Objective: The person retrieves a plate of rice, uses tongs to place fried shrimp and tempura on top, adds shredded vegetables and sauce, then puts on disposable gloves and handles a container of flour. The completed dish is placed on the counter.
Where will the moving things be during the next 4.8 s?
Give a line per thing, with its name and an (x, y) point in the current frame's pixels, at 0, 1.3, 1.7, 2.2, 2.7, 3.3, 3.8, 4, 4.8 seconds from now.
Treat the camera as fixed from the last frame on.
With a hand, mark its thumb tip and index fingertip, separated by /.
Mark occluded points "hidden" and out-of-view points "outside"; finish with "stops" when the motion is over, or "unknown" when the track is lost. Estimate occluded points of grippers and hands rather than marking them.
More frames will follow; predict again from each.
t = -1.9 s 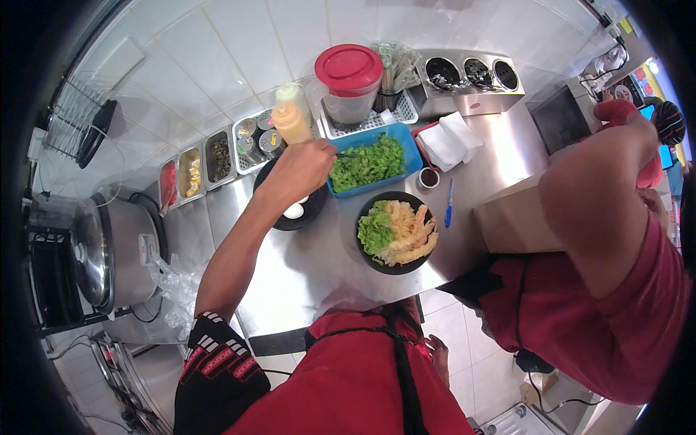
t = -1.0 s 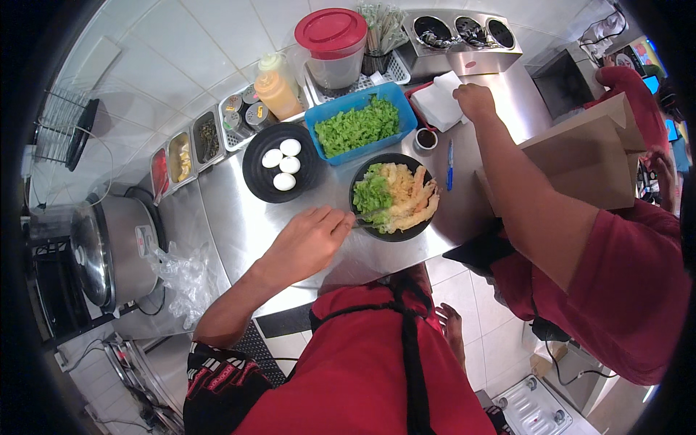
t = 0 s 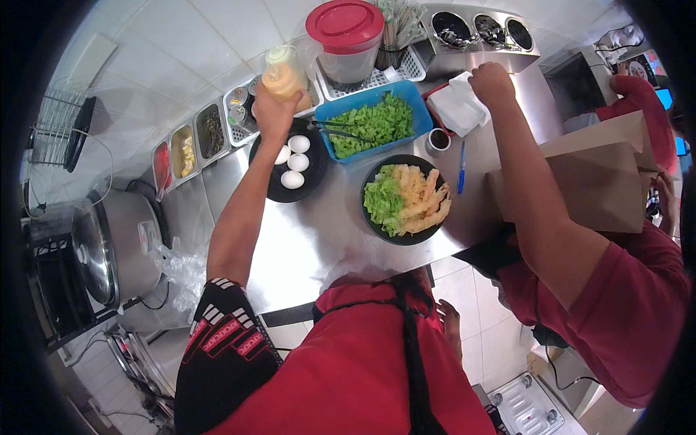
orange sauce squeeze bottle: (284, 85) (334, 209) (329, 192) (318, 192) (311, 190) (240, 149) (286, 78) (290, 83) (305, 74)
left hand: (304, 91)/(270, 80) (331, 216)/(357, 188) (328, 200)/(351, 175) (316, 200)/(342, 170) (307, 205)/(327, 165) (265, 152)/(224, 129) (303, 92)/(277, 69) (301, 93)/(277, 69) (290, 71)/(275, 46)

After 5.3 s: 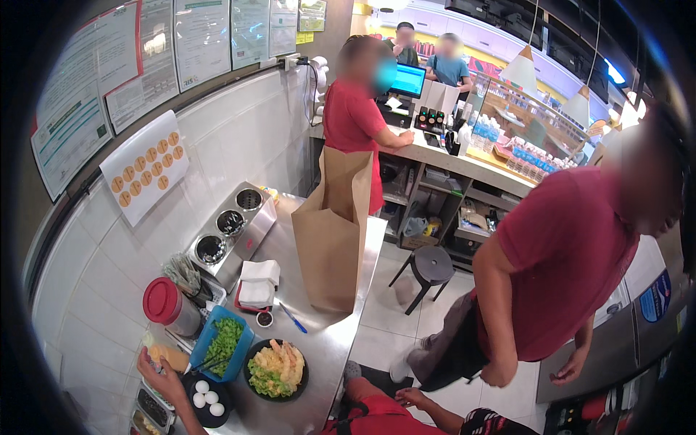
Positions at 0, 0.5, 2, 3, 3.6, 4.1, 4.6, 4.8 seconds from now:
left hand: (158, 358)/(142, 347) (152, 360)/(146, 351) (353, 350)/(357, 351) (538, 407)/(534, 406) outside outside (613, 416)/(612, 416) unknown
right hand: (396, 392)/(394, 394) (393, 390)/(392, 392) (435, 327)/(437, 338) outside outside unknown

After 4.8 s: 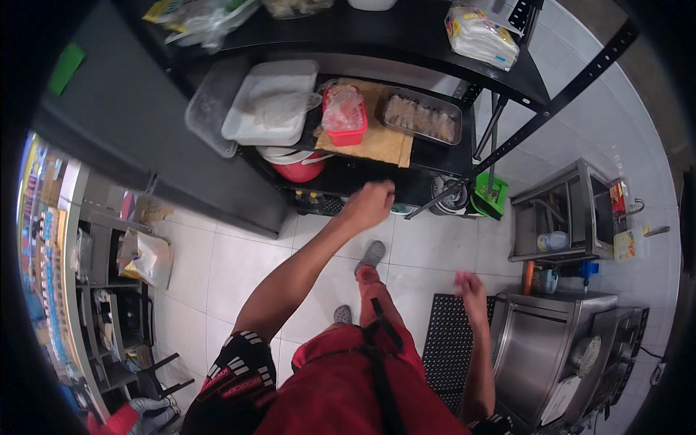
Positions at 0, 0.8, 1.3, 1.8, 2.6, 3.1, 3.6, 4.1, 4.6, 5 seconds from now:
clear disposable glove: (212, 22) (212, 22) (197, 29) (248, 45) (323, 180) (337, 188) (334, 137) (373, 146) (374, 155) (379, 158)
clear disposable glove: (280, 108) (276, 118) (253, 116) stops
left hand: (390, 196)/(390, 190) (272, 124)/(264, 105) (162, 53)/(152, 37) (173, 71)/(180, 49) (300, 188)/(300, 160) (317, 171)/(324, 167) (321, 150)/(308, 104) (345, 144)/(340, 110) (342, 150)/(352, 134) (357, 155)/(360, 138)
right hand: (460, 276)/(457, 275) (320, 101)/(314, 98) outside (263, 12)/(264, 27) (337, 170)/(328, 186) (363, 140)/(362, 116) (331, 138)/(333, 144) (364, 143)/(359, 148) (382, 145)/(373, 143) (373, 146)/(374, 154)

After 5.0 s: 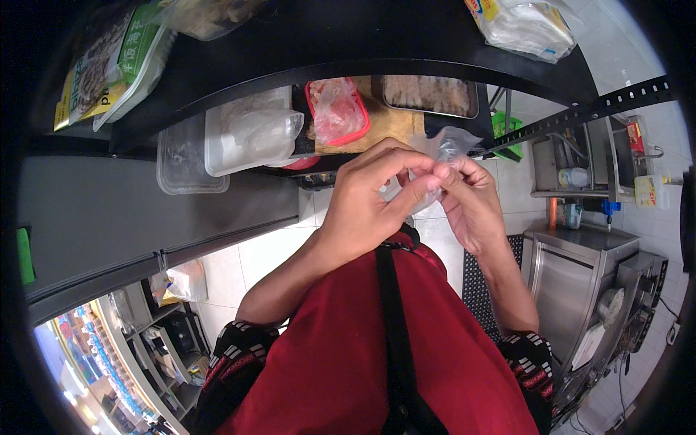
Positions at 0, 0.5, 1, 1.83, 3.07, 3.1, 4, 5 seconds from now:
clear disposable glove: (437, 163) (429, 195) (435, 215) (463, 158) hidden hidden hidden hidden
clear disposable glove: (262, 130) (262, 130) (262, 130) (262, 130) (262, 130) (262, 130) (262, 130) (233, 154)
left hand: (429, 185)/(430, 165) (420, 160)/(420, 155) (466, 137)/(463, 128) (464, 224)/(474, 204) (399, 105)/(393, 96) (399, 100)/(392, 92) (404, 117)/(405, 115) (257, 178)/(259, 169)
right hand: (441, 167)/(441, 172) (439, 221)/(456, 201) (463, 206)/(454, 204) (503, 166)/(478, 143) (402, 68)/(404, 62) (402, 68)/(404, 62) (405, 74)/(405, 68) (272, 150)/(278, 140)

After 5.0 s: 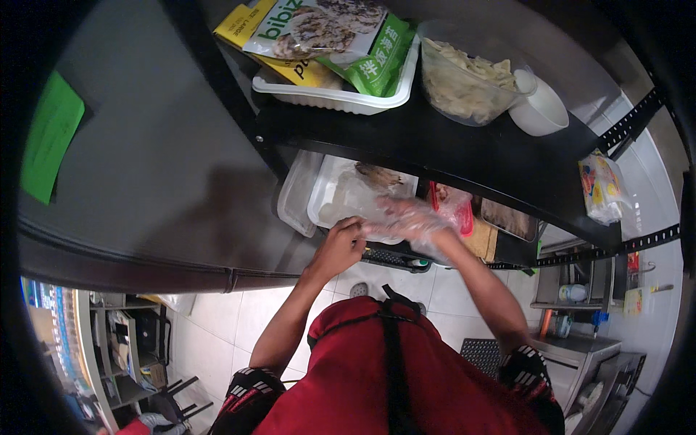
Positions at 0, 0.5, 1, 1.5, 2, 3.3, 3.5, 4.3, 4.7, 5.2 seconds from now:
clear disposable glove: (359, 209) (347, 197) (351, 201) (354, 207) (349, 207) (348, 201) (347, 200) (346, 203) (342, 203) (330, 206)
left hand: (361, 239)/(365, 231) (357, 207)/(363, 190) (346, 181)/(352, 173) (339, 184)/(359, 181) (329, 179)/(356, 182) (357, 205)/(352, 195) (357, 208)/(353, 197) (356, 198)/(361, 188) (336, 174)/(353, 171) (321, 178)/(341, 174)
right hand: (383, 219)/(384, 210) (358, 225)/(361, 221) (341, 239)/(344, 230) (333, 252)/(335, 240) (333, 248)/(336, 227) (368, 233)/(371, 224) (369, 217)/(371, 211) (361, 215)/(377, 202) (355, 222)/(360, 216) (379, 216)/(381, 210)

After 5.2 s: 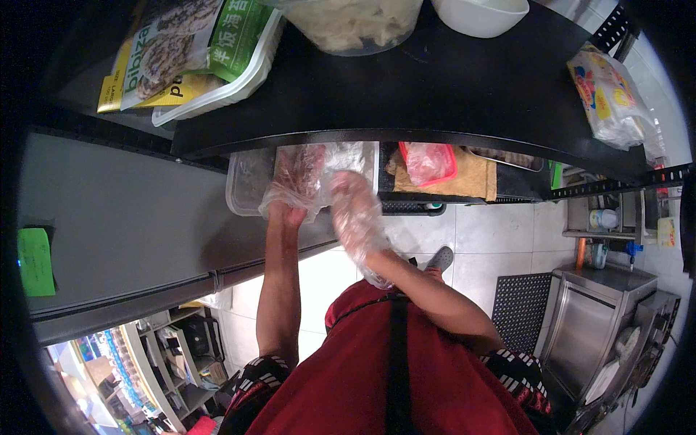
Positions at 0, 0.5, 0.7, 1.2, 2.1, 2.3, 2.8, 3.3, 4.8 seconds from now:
left hand: (276, 158)/(299, 146) (276, 160)/(312, 147) (264, 165)/(303, 145) (268, 158)/(298, 142) (337, 126)/(329, 107) (326, 124)/(318, 105) (343, 139)/(334, 116) (341, 144)/(332, 126) (326, 198)/(323, 173)
right hand: (335, 182)/(339, 173) (347, 153)/(344, 149) (356, 151)/(361, 149) (314, 219)/(308, 210) (422, 229)/(419, 223) (443, 238)/(442, 227) (459, 243)/(455, 236) (456, 250)/(451, 244) (302, 193)/(303, 183)

